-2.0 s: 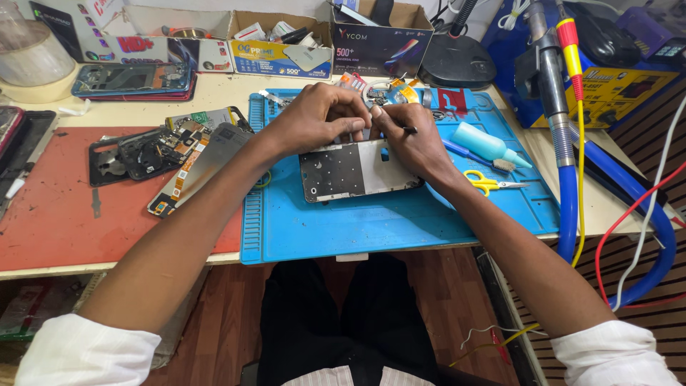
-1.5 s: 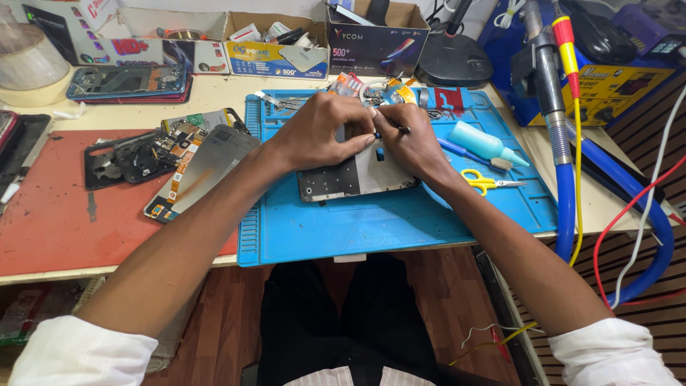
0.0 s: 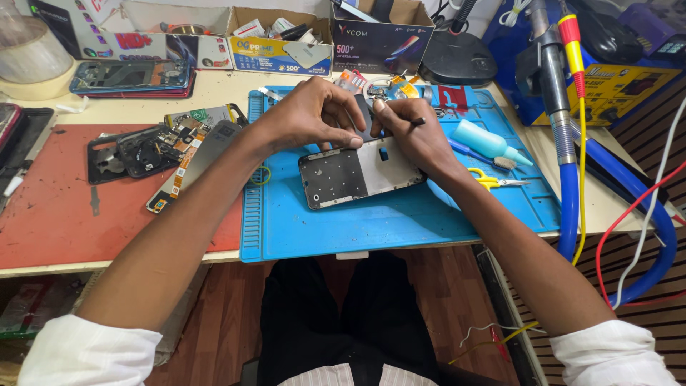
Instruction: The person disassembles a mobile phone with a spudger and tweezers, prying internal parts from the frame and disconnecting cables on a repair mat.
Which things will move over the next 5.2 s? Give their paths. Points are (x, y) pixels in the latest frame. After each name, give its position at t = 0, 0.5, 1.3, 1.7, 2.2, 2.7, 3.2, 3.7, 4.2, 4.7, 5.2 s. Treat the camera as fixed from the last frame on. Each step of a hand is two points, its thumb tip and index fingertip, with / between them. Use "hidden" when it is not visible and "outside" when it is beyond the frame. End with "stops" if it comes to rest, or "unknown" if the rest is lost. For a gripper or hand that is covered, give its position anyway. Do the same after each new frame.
silver and black phone frame plate: (360, 173) (347, 150) (349, 156) (346, 160) (341, 160) (338, 163) (334, 159) (334, 159) (331, 159) stops
black tweezers: (412, 123) (438, 108) (434, 113) (429, 120) (428, 118) (428, 118) (433, 120) (434, 118) (428, 120) (428, 120) (423, 122)
left hand: (358, 144)/(359, 133) (354, 118)/(347, 118) (347, 127)/(355, 124) (370, 119)/(347, 126) (352, 107)/(352, 115) (356, 125)/(357, 124) (372, 112)/(345, 121) (359, 114)/(356, 116) (367, 111)/(348, 118) (356, 118)/(353, 116) (367, 114)/(344, 121)
right hand: (375, 105)/(380, 135) (389, 108)/(372, 95) (384, 107)/(374, 89) (377, 111)/(365, 90) (376, 109)/(365, 88) (377, 117)/(364, 83) (375, 126)/(364, 71) (378, 124)/(367, 74) (372, 128)/(362, 76) (376, 131)/(363, 78) (367, 129)/(353, 79)

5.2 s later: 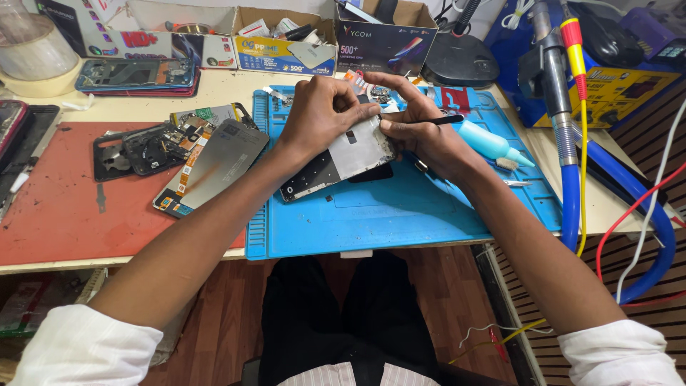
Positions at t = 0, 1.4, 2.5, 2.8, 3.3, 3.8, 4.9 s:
left hand: (377, 112)/(354, 118) (370, 105)/(362, 114) (379, 112)/(365, 118) (362, 120)/(369, 119) (373, 114)/(366, 113) (366, 109)/(367, 114) (370, 106)/(366, 114)

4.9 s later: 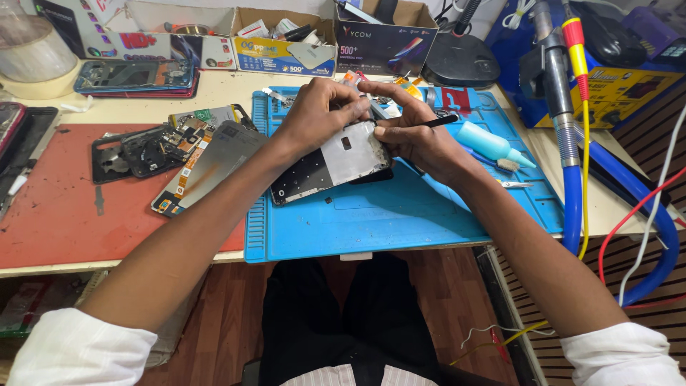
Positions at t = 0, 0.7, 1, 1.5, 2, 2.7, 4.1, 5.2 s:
silver and black phone frame plate: (330, 164) (330, 164) (331, 165) (330, 167) (329, 167) (330, 170) (334, 178) (308, 195)
black tweezers: (429, 123) (429, 123) (429, 123) (426, 126) (425, 126) (422, 128) (447, 104) (409, 127)
left hand: (369, 106)/(365, 113) (377, 117)/(362, 120) (376, 114)/(362, 119) (369, 122)/(367, 119) (368, 119)/(368, 119) (371, 120)/(365, 114) (353, 139)/(356, 127) (354, 155)/(342, 146)
right hand: (372, 132)/(359, 84) (375, 135)/(361, 83) (374, 132)/(361, 81) (374, 134)/(362, 88) (371, 136)/(358, 86) (371, 134)/(362, 92) (471, 63)/(423, 84) (374, 145)/(391, 137)

